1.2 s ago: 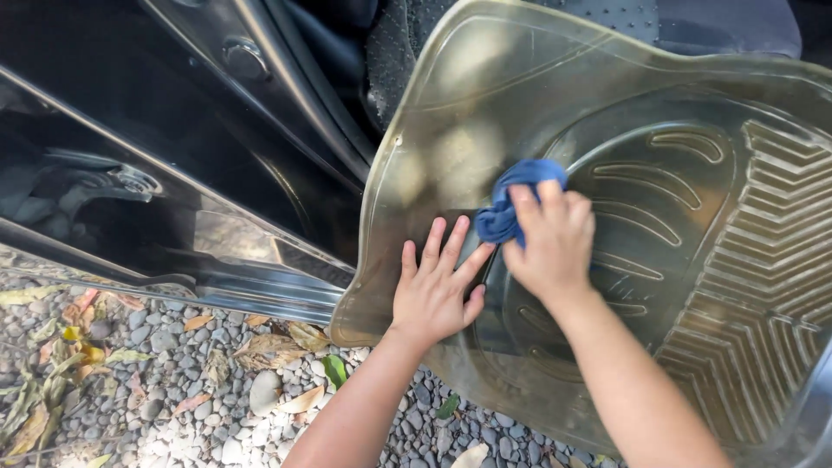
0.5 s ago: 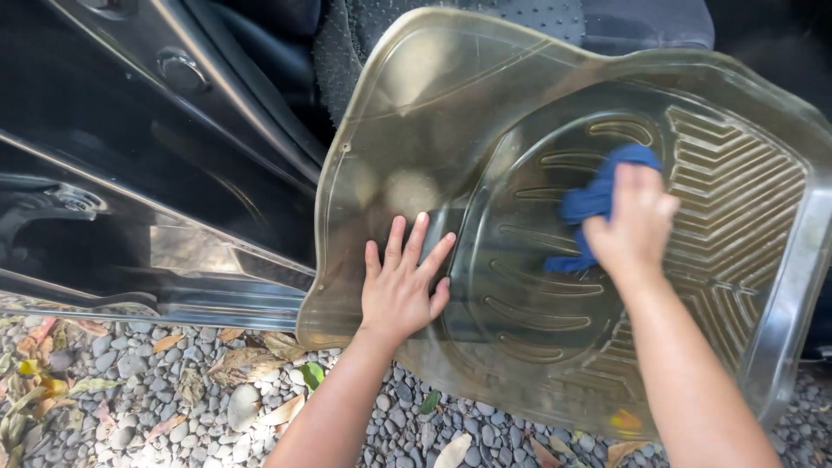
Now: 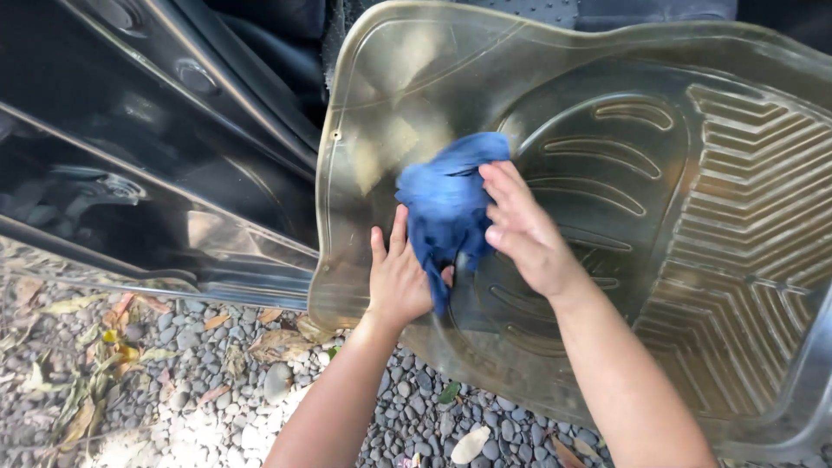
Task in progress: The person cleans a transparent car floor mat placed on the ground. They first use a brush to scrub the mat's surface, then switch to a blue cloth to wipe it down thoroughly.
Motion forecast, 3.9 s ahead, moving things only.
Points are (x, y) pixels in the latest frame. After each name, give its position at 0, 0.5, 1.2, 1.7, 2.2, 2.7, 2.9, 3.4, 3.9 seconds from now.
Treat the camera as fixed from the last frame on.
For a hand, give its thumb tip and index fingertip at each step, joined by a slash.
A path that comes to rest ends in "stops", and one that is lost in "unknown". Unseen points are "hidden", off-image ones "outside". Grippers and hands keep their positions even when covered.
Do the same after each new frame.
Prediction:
blue cloth: (449, 208) (483, 233) (442, 202) (421, 297) (408, 314) (436, 278) (455, 345) (447, 348) (411, 246)
left hand: (449, 274)/(442, 227) (445, 255)/(455, 235) (456, 244)/(476, 200) (402, 296)/(414, 276) (401, 332)/(404, 309) (461, 317)/(462, 278) (478, 392)/(490, 369) (464, 370)/(469, 335) (397, 259)/(407, 238)
right hand: (486, 232)/(494, 172) (496, 236)/(502, 197) (473, 249)/(506, 186) (488, 233)/(495, 189) (480, 233)/(497, 184) stops

